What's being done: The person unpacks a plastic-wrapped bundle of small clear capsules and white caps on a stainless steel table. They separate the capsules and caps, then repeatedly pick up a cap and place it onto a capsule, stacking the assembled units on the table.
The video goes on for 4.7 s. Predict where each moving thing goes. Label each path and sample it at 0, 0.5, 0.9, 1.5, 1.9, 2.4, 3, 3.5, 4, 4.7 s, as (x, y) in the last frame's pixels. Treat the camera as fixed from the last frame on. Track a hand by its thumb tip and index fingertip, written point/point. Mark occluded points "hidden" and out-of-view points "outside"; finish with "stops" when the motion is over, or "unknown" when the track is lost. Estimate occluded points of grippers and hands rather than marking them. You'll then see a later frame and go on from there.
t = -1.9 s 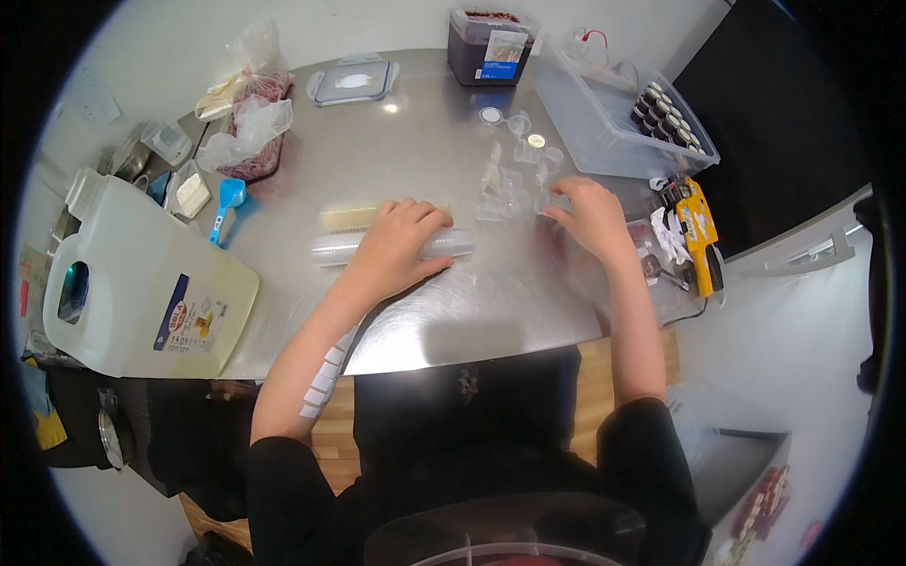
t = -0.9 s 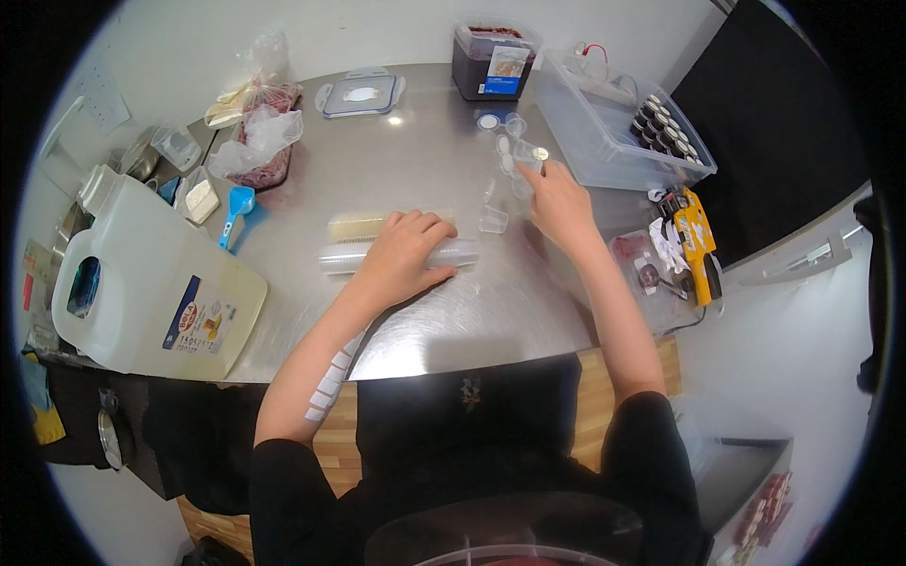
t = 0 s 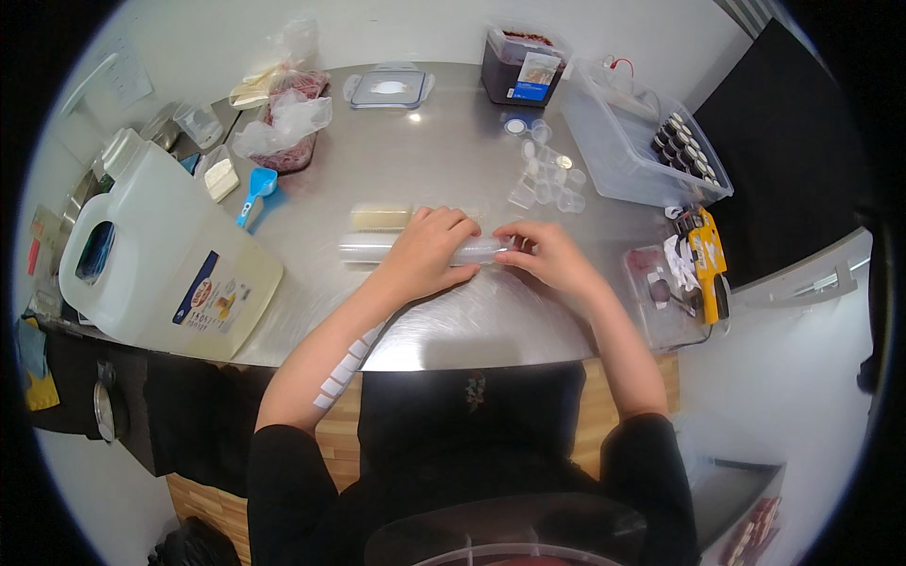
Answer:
long stack of clear plastic cups: (422, 249) (418, 248) (462, 239) (461, 215) (440, 245) (420, 249) stops
small clear plastic cup: hidden hidden hidden hidden hidden hidden (496, 247) (521, 229) hidden hidden
left hand: (472, 269)/(474, 236) (474, 269)/(476, 238) (506, 267)/(508, 240) (521, 257)/(513, 227) (497, 269)/(500, 240) (477, 270)/(480, 238) (476, 267)/(483, 231) (470, 267)/(480, 230) (472, 269)/(472, 237) (468, 266)/(468, 234)
right hand: (500, 260)/(499, 238) (506, 247)/(512, 232) (550, 256)/(547, 234) (534, 239)/(531, 215) (549, 238)/(550, 205) (497, 260)/(497, 238) (492, 261)/(493, 234) (516, 239)/(517, 214) (492, 259)/(492, 236) (491, 258)/(494, 232)

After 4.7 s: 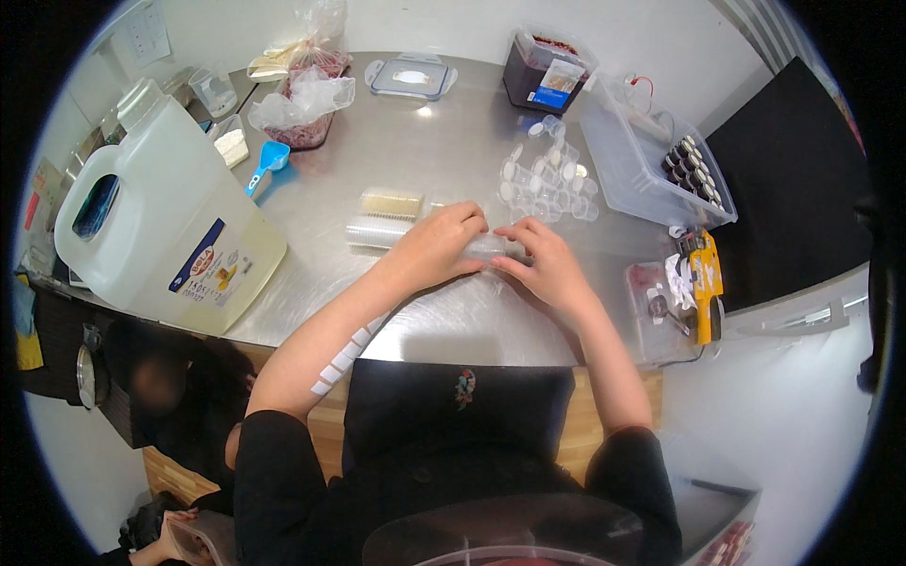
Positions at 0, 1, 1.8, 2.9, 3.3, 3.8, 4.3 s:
small clear plastic cup: hidden (529, 254) (548, 253) hidden hidden hidden hidden
left hand: (477, 265)/(482, 233) (499, 272)/(510, 236) (529, 259)/(525, 256) (462, 266)/(476, 250) (463, 287)/(479, 253) (468, 294)/(482, 263) (489, 276)/(499, 249)
right hand: (501, 259)/(506, 234) (523, 270)/(526, 242) (543, 270)/(559, 245) (474, 281)/(484, 258) (478, 284)/(487, 260) (484, 294)/(493, 273) (554, 257)/(561, 238)

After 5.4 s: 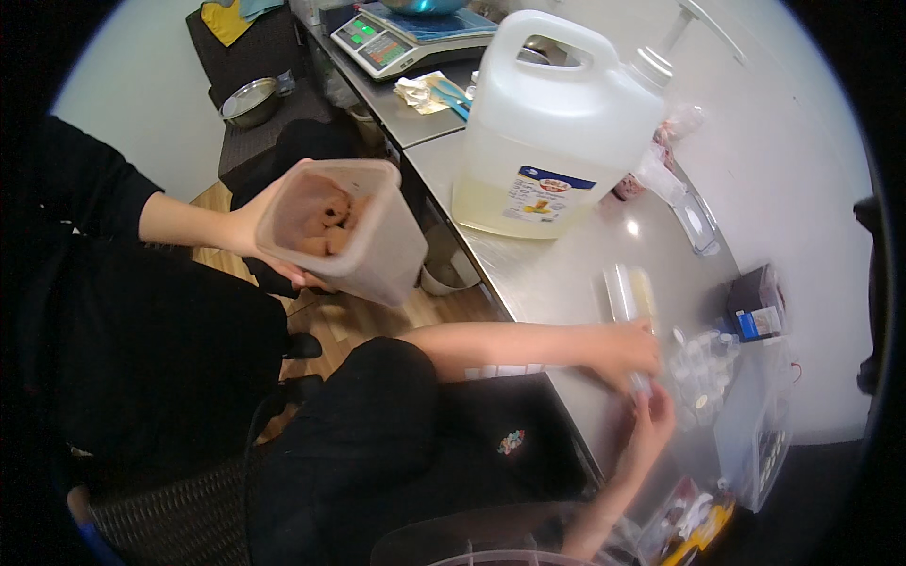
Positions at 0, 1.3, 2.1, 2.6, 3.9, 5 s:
long stack of clear plastic cups: (627, 325) (617, 308) stops
left hand: (623, 394)/(645, 378) (654, 341)/(675, 329) (802, 434)/(771, 459) (766, 486)/(698, 517) (707, 441)/(603, 444) (718, 479)/(612, 467)
right hand: (642, 392)/(653, 381) (728, 306)/(725, 310) (721, 345)/(722, 344) (722, 356)/(723, 351) (710, 360)/(713, 350) (709, 359)/(713, 353)

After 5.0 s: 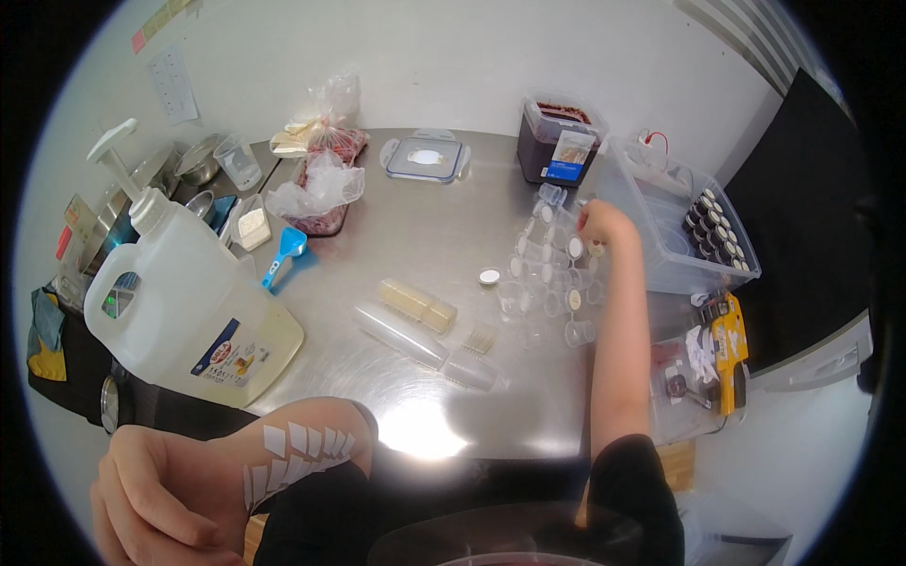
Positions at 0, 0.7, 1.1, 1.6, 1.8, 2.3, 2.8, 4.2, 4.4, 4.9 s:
right hand: (583, 241)/(583, 231) (599, 264)/(602, 251) (593, 232)/(593, 226) (595, 226)/(598, 221) (581, 225)/(589, 219) (599, 246)/(597, 238) (590, 200)/(593, 189) (576, 206)/(586, 196) (559, 220)/(563, 210) (571, 226)/(567, 220)

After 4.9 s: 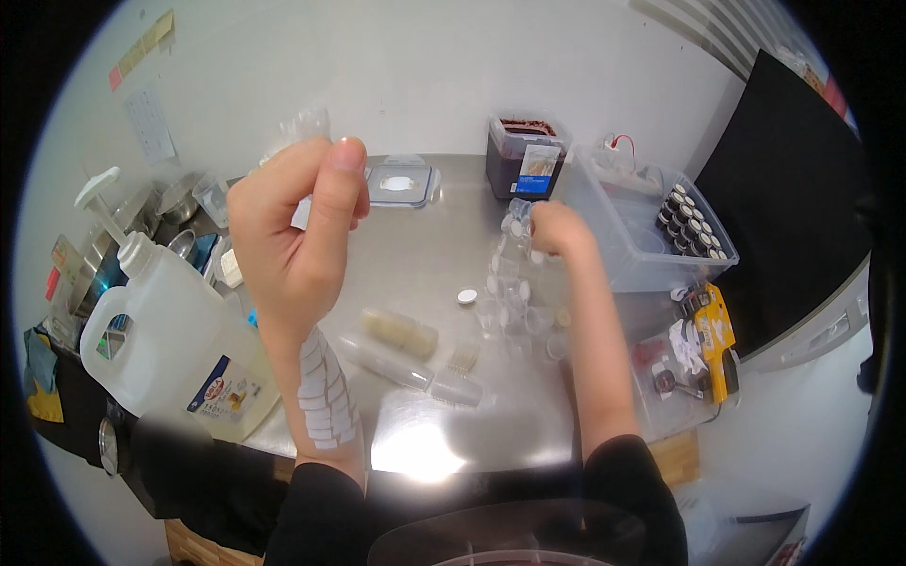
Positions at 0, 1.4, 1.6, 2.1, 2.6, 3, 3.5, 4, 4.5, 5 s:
left hand: (353, 142)/(348, 206) (366, 140)/(357, 205) (361, 145)/(358, 207) (361, 142)/(352, 206) (365, 142)/(355, 205) (363, 141)/(354, 205) (368, 142)/(361, 203) (303, 152)/(334, 173) (233, 188)/(281, 245) (211, 185)/(266, 244)
right hand: (544, 238)/(540, 232) (541, 192)/(547, 179) (522, 218)/(527, 204) (521, 210)/(529, 207) (541, 239)/(553, 223) (547, 265)/(557, 257) (543, 273)/(547, 269) (561, 295)/(561, 282) (537, 235)/(546, 215) (543, 251)/(533, 241)

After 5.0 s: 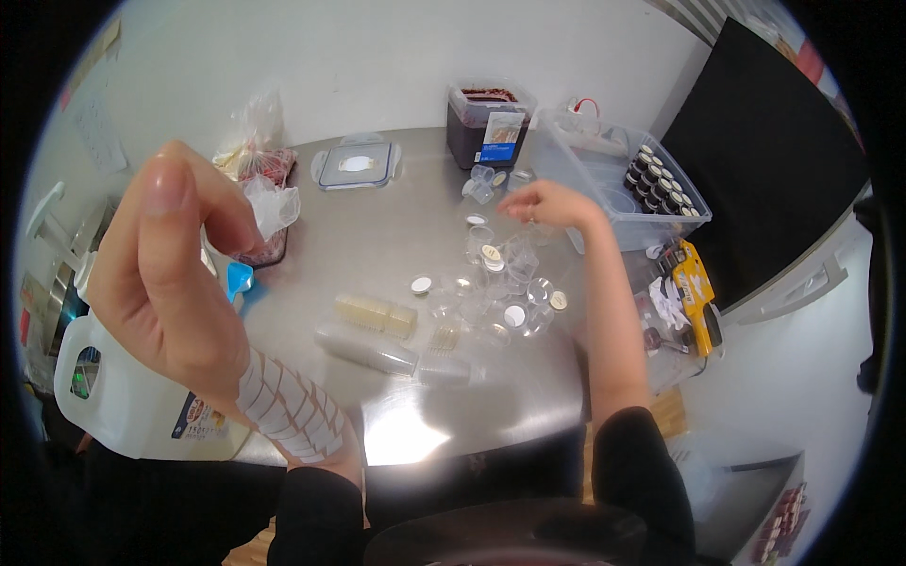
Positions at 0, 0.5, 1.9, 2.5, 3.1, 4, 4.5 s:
small clear plastic cup: hidden hidden (477, 188) (477, 188) (486, 205) stops
right hand: (514, 218)/(502, 209) (506, 182)/(491, 167) (506, 184)/(488, 165) (495, 200)/(485, 191) (506, 205)/(491, 198) (524, 232)/(529, 233) (521, 241)/(519, 237)

